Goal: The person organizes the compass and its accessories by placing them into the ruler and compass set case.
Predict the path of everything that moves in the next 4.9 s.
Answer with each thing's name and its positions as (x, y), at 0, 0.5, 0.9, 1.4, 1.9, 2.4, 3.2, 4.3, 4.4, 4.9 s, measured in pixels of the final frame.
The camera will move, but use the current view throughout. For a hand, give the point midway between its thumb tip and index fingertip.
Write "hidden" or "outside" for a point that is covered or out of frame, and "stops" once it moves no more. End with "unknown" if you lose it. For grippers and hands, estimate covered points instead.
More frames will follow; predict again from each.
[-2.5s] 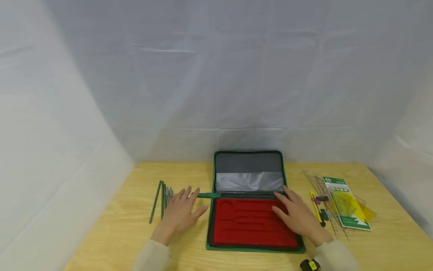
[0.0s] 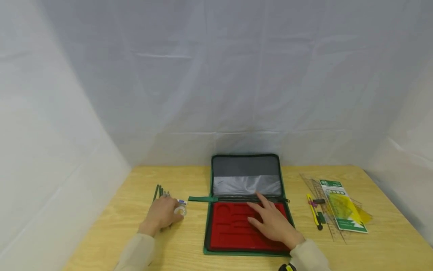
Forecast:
small white tape roll: (180, 212) (192, 204) (208, 204) (221, 208) (223, 211) stops
left hand: (176, 210) (188, 202) (204, 200) (217, 207) (219, 209) (213, 209) (212, 207) (180, 201) stops
right hand: (241, 207) (246, 206) (252, 205) (258, 206) (258, 208) (235, 210) (221, 212) (217, 207) (217, 208) (221, 208)

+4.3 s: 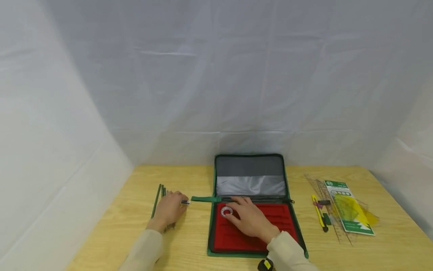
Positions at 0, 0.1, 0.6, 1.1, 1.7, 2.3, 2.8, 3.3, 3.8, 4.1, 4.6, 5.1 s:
white and blue eraser: (185, 202) (185, 202) (186, 202) (211, 207) (229, 224) (229, 226) (228, 228) stops
left hand: (183, 201) (183, 201) (184, 201) (208, 207) (224, 222) (224, 225) (218, 224) (217, 224) (214, 215) (200, 210) (176, 209) (169, 213)
right hand: (220, 208) (221, 208) (224, 208) (232, 207) (237, 208) (234, 213) (229, 225) (227, 224) (227, 219) (223, 210) (215, 208) (209, 210)

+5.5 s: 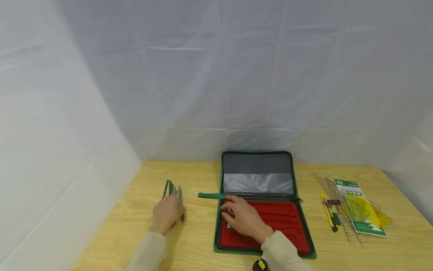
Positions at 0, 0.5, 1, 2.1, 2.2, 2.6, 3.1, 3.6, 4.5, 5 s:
slim silver divider compass: (181, 202) (188, 200) (190, 202) (236, 199) (241, 201) (263, 210) (275, 219) (276, 223) (273, 223) (268, 222)
left hand: (176, 208) (180, 206) (179, 201) (218, 204) (224, 206) (238, 212) (250, 217) (253, 219) (254, 218) (240, 218)
right hand: (216, 209) (218, 211) (224, 208) (259, 198) (263, 198) (277, 198) (285, 202) (286, 204) (280, 208) (275, 221)

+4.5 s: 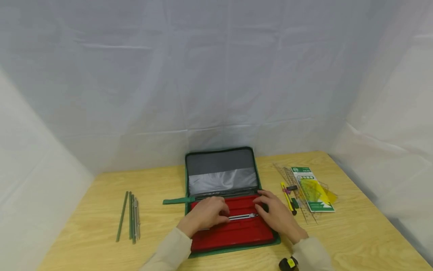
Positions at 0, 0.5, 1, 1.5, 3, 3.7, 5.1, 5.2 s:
slim silver divider compass: (239, 218) (235, 214) (235, 215) (236, 214) (225, 221) stops
left hand: (223, 216) (209, 219) (210, 220) (212, 222) (150, 207) (137, 220) (138, 217) (140, 217)
right hand: (247, 202) (243, 215) (241, 220) (242, 222) (222, 205) (211, 209) (217, 210) (218, 210)

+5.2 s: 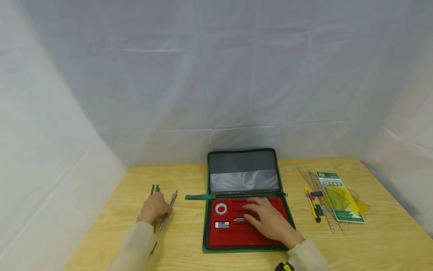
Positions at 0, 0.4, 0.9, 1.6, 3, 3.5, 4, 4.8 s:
silver drawing compass: (170, 205) (172, 207) (196, 195) (238, 199) (262, 210) (255, 211) stops
left hand: (164, 209) (166, 209) (189, 199) (225, 201) (247, 208) (238, 203) (228, 214) (229, 215)
right hand: (237, 210) (240, 208) (249, 204) (264, 201) (278, 205) (265, 210) (259, 218) (260, 216)

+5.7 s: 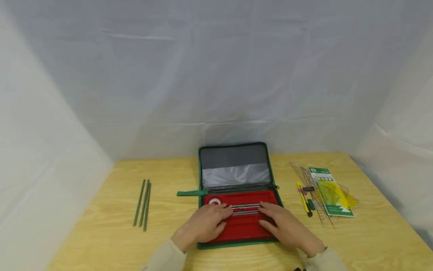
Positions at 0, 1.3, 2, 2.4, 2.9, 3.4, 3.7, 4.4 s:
silver drawing compass: (246, 206) (262, 205) stops
green pencil: (147, 207) (147, 207) (147, 207) (139, 202) (141, 203) (151, 199) (172, 191) (223, 198)
left hand: (224, 214) (155, 200) (142, 209) (143, 214) (140, 216) (148, 214) (164, 204) (199, 207)
right hand: (252, 212) (227, 201) (208, 202) (205, 203) (207, 205) (214, 203) (222, 197) (245, 189)

